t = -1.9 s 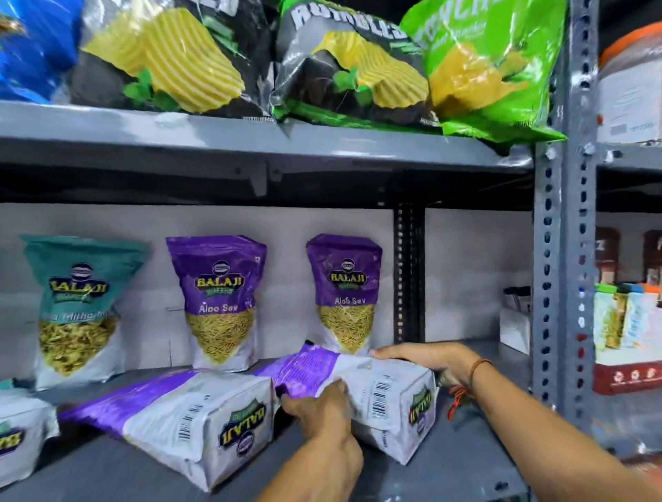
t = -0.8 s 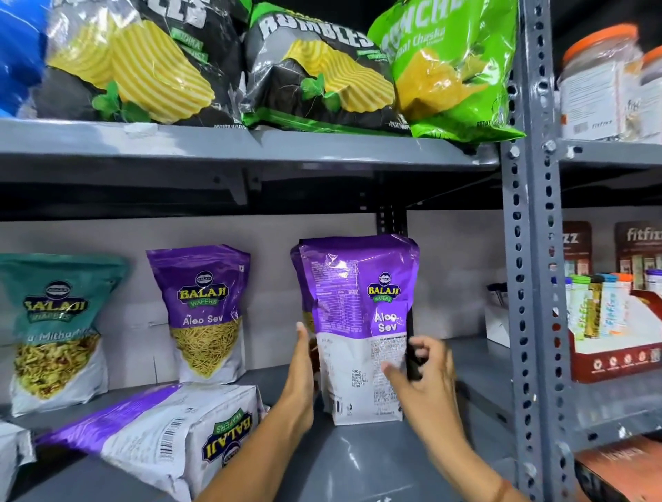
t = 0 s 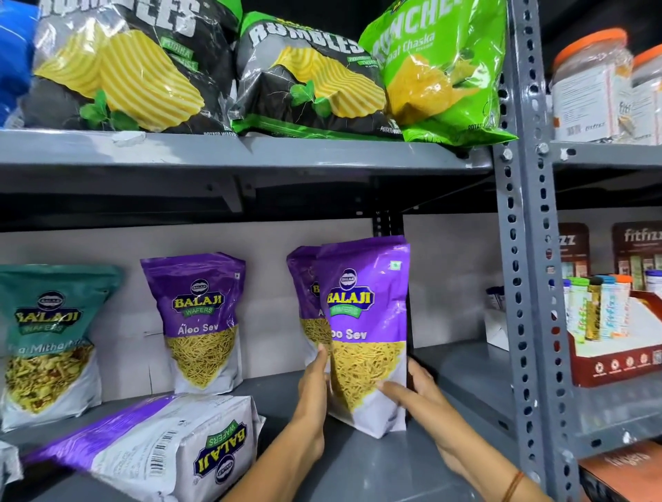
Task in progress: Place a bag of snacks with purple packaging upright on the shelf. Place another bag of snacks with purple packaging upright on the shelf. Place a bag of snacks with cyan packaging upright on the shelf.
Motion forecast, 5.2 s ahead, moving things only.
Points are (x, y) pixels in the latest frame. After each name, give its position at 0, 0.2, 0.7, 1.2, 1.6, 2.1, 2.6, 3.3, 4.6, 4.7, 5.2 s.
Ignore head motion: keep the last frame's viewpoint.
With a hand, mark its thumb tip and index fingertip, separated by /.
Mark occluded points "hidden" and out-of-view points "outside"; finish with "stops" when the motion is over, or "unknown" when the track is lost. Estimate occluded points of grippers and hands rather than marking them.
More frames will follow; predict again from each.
purple Balaji Aloo Sev bag: (155, 447) (155, 447) (155, 447) (155, 447) (179, 449) (166, 352) (185, 363) (194, 381) (169, 357) stops
cyan Balaji Khatta Mitha Mix bag: (7, 464) (7, 464) (7, 464) (7, 464) (7, 464) (7, 464) (7, 464) (7, 464) (7, 464) (7, 464) outside
left hand: (327, 349)/(350, 360) (335, 337)/(355, 345) (364, 399)/(333, 371) (223, 311)/(175, 283) (157, 450)/(149, 448) (132, 373)/(140, 348) (140, 411)/(152, 383) (133, 415)/(139, 407) (23, 385)/(6, 349) outside outside
right hand: (374, 389)/(379, 354) (370, 395)/(383, 361) (385, 391)/(377, 375) (293, 336)/(295, 302) (199, 397)/(205, 417) (184, 357)/(190, 352) (167, 422)/(187, 375) (109, 457)/(197, 382) (124, 383)/(143, 333) (23, 387)/(43, 340) outside

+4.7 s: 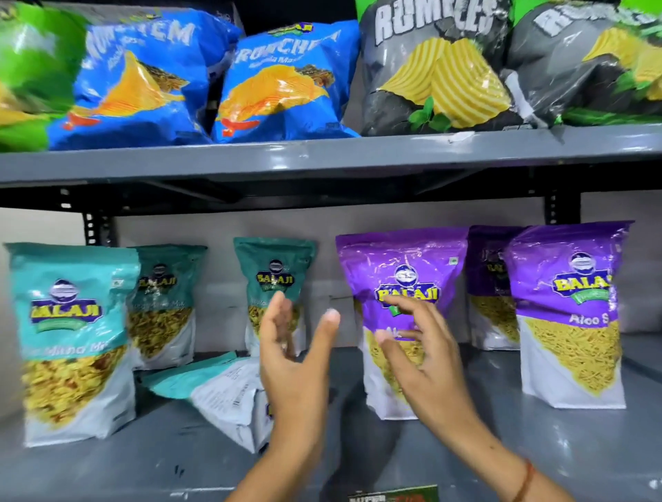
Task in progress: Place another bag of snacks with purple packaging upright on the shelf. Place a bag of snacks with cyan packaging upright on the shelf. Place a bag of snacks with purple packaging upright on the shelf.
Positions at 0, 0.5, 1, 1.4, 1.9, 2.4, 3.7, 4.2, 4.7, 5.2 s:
cyan Balaji Khatta Mitha Mix bag: (219, 395) (250, 398) (240, 390) (246, 314) (257, 334) (258, 344) (270, 329) (254, 330) (234, 330) (234, 330)
left hand: (333, 316)/(286, 291) (228, 397)/(226, 397) (205, 391)/(219, 375) (215, 357)/(219, 328) (217, 369)/(226, 350) (198, 356)/(220, 378) (245, 401)/(244, 362) (222, 408)/(228, 368) (222, 350)/(142, 287) (385, 403)/(364, 357)
right hand: (380, 333)/(381, 299) (276, 361)/(274, 379) (242, 356)/(242, 378) (245, 365)/(258, 325) (247, 401)/(286, 352) (188, 418)/(252, 349) (278, 379)/(284, 365) (259, 393)/(264, 372) (251, 373)/(275, 324) (416, 355)/(445, 324)

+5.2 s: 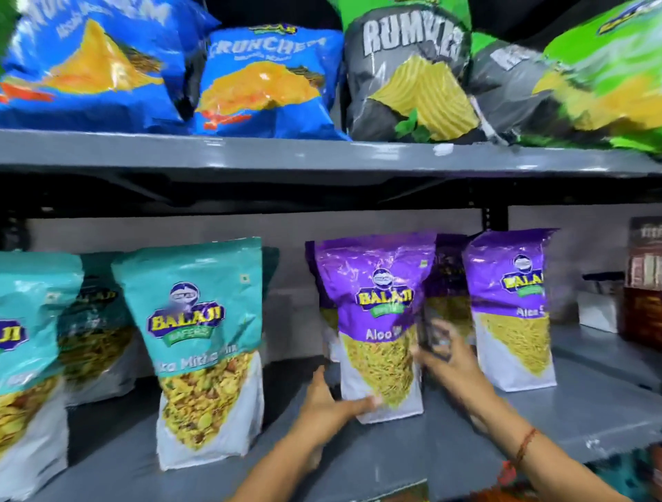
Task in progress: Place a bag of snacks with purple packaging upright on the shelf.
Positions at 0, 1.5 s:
purple Balaji Aloo Sev bag: (512, 311) (525, 305)
left hand: (379, 401)/(352, 358) (551, 377)/(484, 321)
right hand: (403, 351)/(424, 320) (547, 313)/(568, 294)

